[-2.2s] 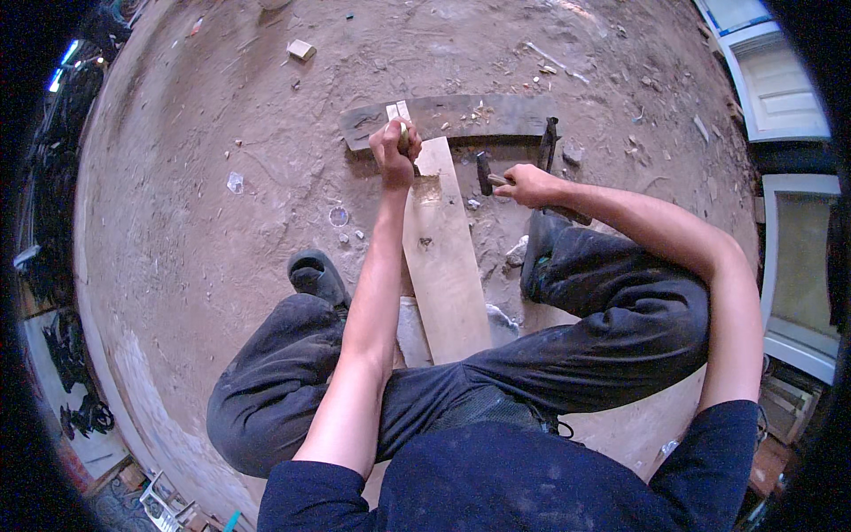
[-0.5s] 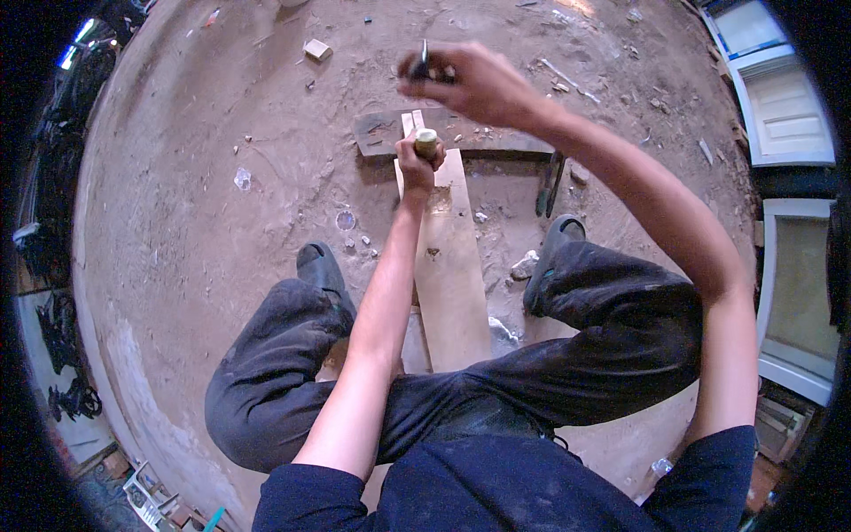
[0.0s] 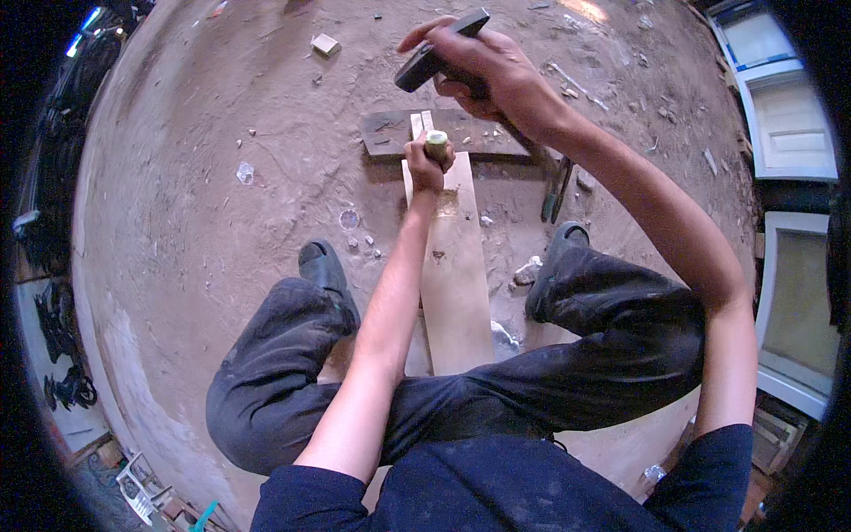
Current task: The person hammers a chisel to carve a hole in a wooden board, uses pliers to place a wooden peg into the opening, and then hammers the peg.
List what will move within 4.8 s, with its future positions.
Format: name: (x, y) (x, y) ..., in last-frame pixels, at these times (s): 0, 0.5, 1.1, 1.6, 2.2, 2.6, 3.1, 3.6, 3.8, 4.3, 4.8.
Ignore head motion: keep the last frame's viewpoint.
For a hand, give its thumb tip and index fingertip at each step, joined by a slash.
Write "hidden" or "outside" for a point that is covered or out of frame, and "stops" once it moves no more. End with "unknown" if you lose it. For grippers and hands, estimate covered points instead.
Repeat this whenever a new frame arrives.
hammer with dark head and wooden handle: (481, 101) (502, 115) (508, 122) (499, 138) (510, 145) (529, 138) (533, 145) (533, 119) (532, 120) (509, 141) (485, 110)
right hand: (443, 29)/(415, 57) (501, 19)/(430, 66) (504, 31)/(437, 75) outside/(415, 42) outside/(438, 75) (531, 16)/(454, 90) (533, 32)/(457, 56) outside/(478, 34) outside/(472, 35) (443, 107)/(454, 115) (425, 90)/(432, 88)

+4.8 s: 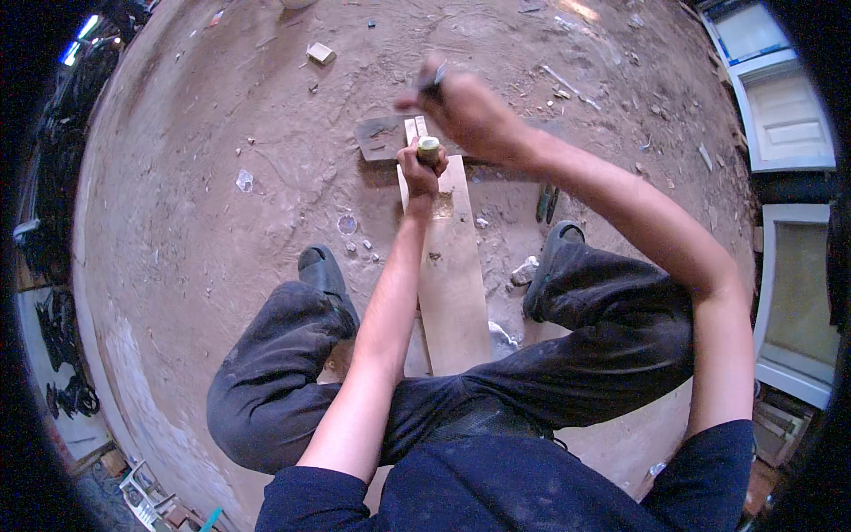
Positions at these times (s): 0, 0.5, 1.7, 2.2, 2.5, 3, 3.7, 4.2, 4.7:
chisel with yellow-green handle: (428, 153) (426, 155) (431, 158) (421, 156) (422, 161) (403, 150) (410, 164) (410, 158) (412, 156)
hammer with dark head and wooden handle: (465, 114) (451, 122) (478, 104) (475, 112) (461, 145) (477, 101) (470, 99) (474, 101) (475, 105)
left hand: (403, 141)/(425, 150) (407, 140)/(428, 153) (409, 143)/(434, 157) (403, 144)/(426, 154) (405, 146)/(428, 156) (383, 134)/(412, 137) (389, 150)/(414, 157) (390, 147)/(415, 150) (391, 143)/(415, 148)
right hand: (406, 98)/(414, 96) (408, 105)/(420, 93) (419, 112)/(431, 98) (413, 99)/(428, 91) (418, 146)/(431, 127) (407, 84)/(428, 74) (407, 87)/(426, 74) (413, 89)/(433, 77) (416, 93)/(435, 82)

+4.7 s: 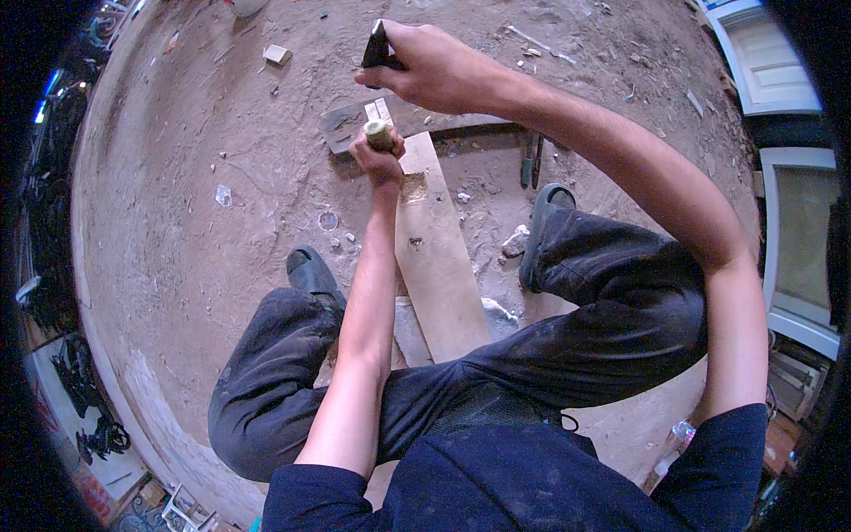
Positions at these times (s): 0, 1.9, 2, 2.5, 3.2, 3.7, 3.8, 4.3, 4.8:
chisel with yellow-green handle: (382, 140) (373, 135) (379, 132) (375, 143) (377, 136) (377, 132) (377, 132) (374, 130) (383, 121)
hammer with dark head and wooden handle: (428, 77) (367, 47) (404, 79) (470, 92) stops
left hand: (358, 130)/(384, 131) (353, 127)/(377, 126) (357, 125)/(377, 123) (341, 127)/(373, 119) (365, 121)/(371, 121) (372, 120)/(375, 118) (372, 120)/(375, 118) (369, 119)/(371, 114) (387, 113)/(385, 113)
right hand: (360, 77)/(381, 61) (299, 39)/(315, 33) (357, 89)/(368, 80) (411, 81)/(420, 78) (418, 77)/(427, 75) (415, 79)/(425, 77) stops

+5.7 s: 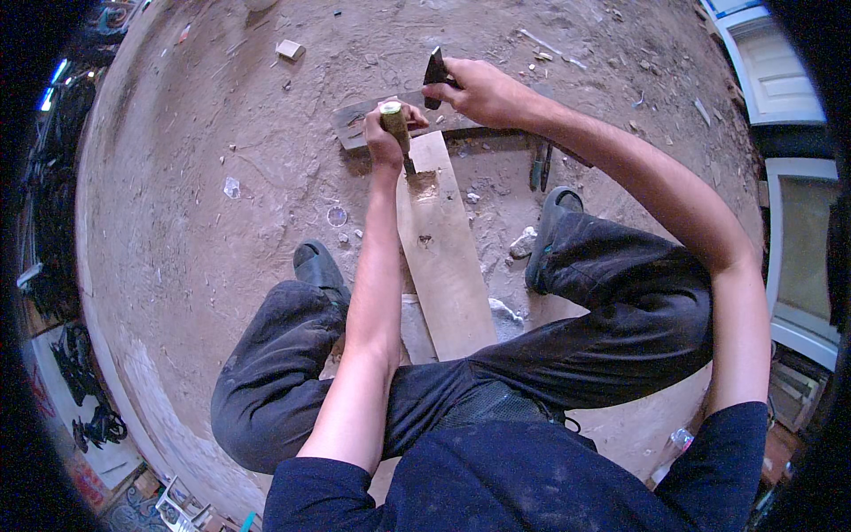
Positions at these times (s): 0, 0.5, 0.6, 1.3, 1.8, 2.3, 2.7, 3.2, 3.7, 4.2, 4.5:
hammer with dark head and wooden handle: (484, 101) (463, 101) (450, 87) (438, 136) (431, 112) (422, 79) (420, 83) (441, 115) (478, 102) (458, 94) (456, 75)
left hand: (374, 104)/(407, 109) (374, 115)/(404, 128) (374, 117)/(402, 128) (381, 125)/(383, 122) (386, 123)/(407, 132) (375, 121)/(404, 128) (379, 120)/(405, 132) (378, 120)/(409, 130) (386, 109)/(420, 124) stops
right hand: (426, 91)/(438, 85) (412, 101)/(419, 88) (397, 83)/(405, 69) (397, 138)/(418, 124) (385, 109)/(399, 97) (370, 78)/(387, 71) (371, 79)/(383, 74) (397, 104)/(406, 98) (420, 74)/(431, 72) (402, 76)/(411, 73) (412, 74)/(408, 56)

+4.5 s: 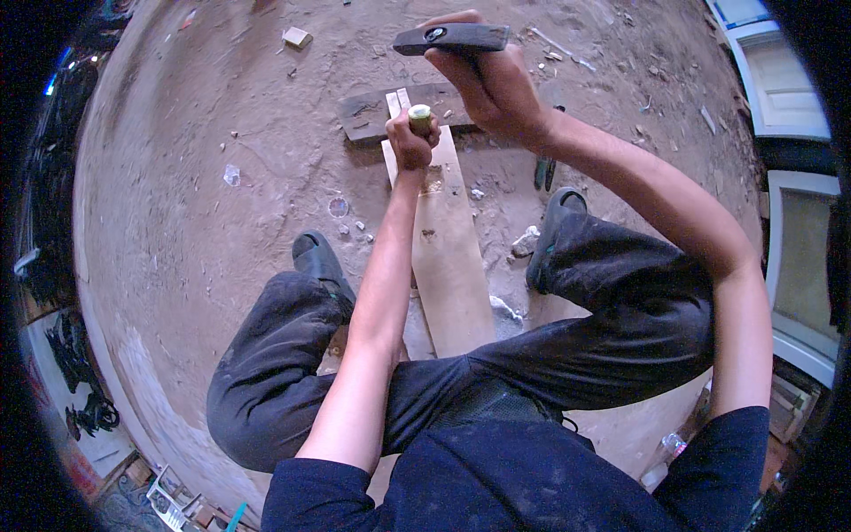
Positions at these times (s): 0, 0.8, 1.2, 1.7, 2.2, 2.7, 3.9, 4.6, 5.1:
chisel with yellow-green handle: (420, 124) (414, 124) (408, 127) (416, 135) (413, 127) (410, 128) (390, 158) (358, 164) (367, 164)
hammer with dark head and wooden handle: (476, 69) (469, 93) (468, 112) (455, 121) (468, 70) (482, 92) (624, 100) (628, 105) (649, 131)
left hand: (399, 105)/(433, 120) (397, 109)/(426, 121) (387, 114)/(417, 122) (414, 119)/(409, 118) (393, 111)/(424, 125) (380, 104)/(414, 113) (335, 146)/(377, 143) (287, 169)/(328, 153) (300, 178)/(335, 159)
right hand: (432, 66)/(427, 47) (427, 88)/(435, 81) (427, 109)/(443, 99) (417, 115)/(434, 110) (412, 43)/(420, 48) (425, 71)/(432, 75) (589, 95)/(598, 91) (594, 97)/(602, 96) (618, 119)/(628, 116)

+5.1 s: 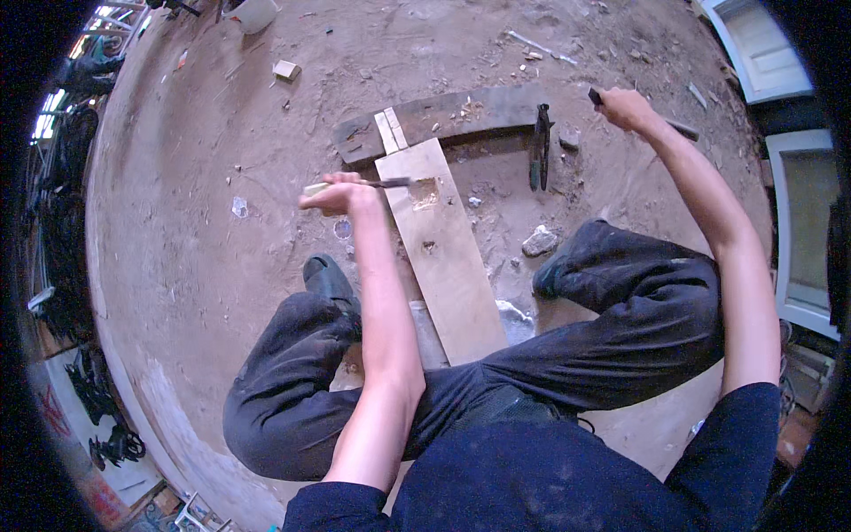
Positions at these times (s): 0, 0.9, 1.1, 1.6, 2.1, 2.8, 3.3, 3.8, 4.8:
chisel with yellow-green handle: (359, 185) (363, 201) (332, 205) (375, 200) (379, 194) (348, 207) (381, 193) stops
hammer with dark head and wooden handle: (632, 112) (622, 103) (613, 104) (617, 106) (628, 108) (615, 104) (609, 99) (614, 103) (600, 106)
left hand: (297, 205)/(328, 184) (305, 232)/(334, 206) (289, 235)/(318, 205) (313, 221)/(341, 198) (322, 208)/(355, 191) (299, 235)/(327, 210) (309, 218)/(340, 191) (321, 212)/(352, 193) (326, 195)/(360, 183)
right hand: (599, 105)/(608, 100) (589, 103)/(592, 96) (581, 104)/(585, 96) (583, 103)/(586, 94) (592, 100)/(596, 94) (583, 101)/(586, 96) (571, 97)/(577, 89) (575, 97)/(581, 90) (569, 108)/(572, 101)

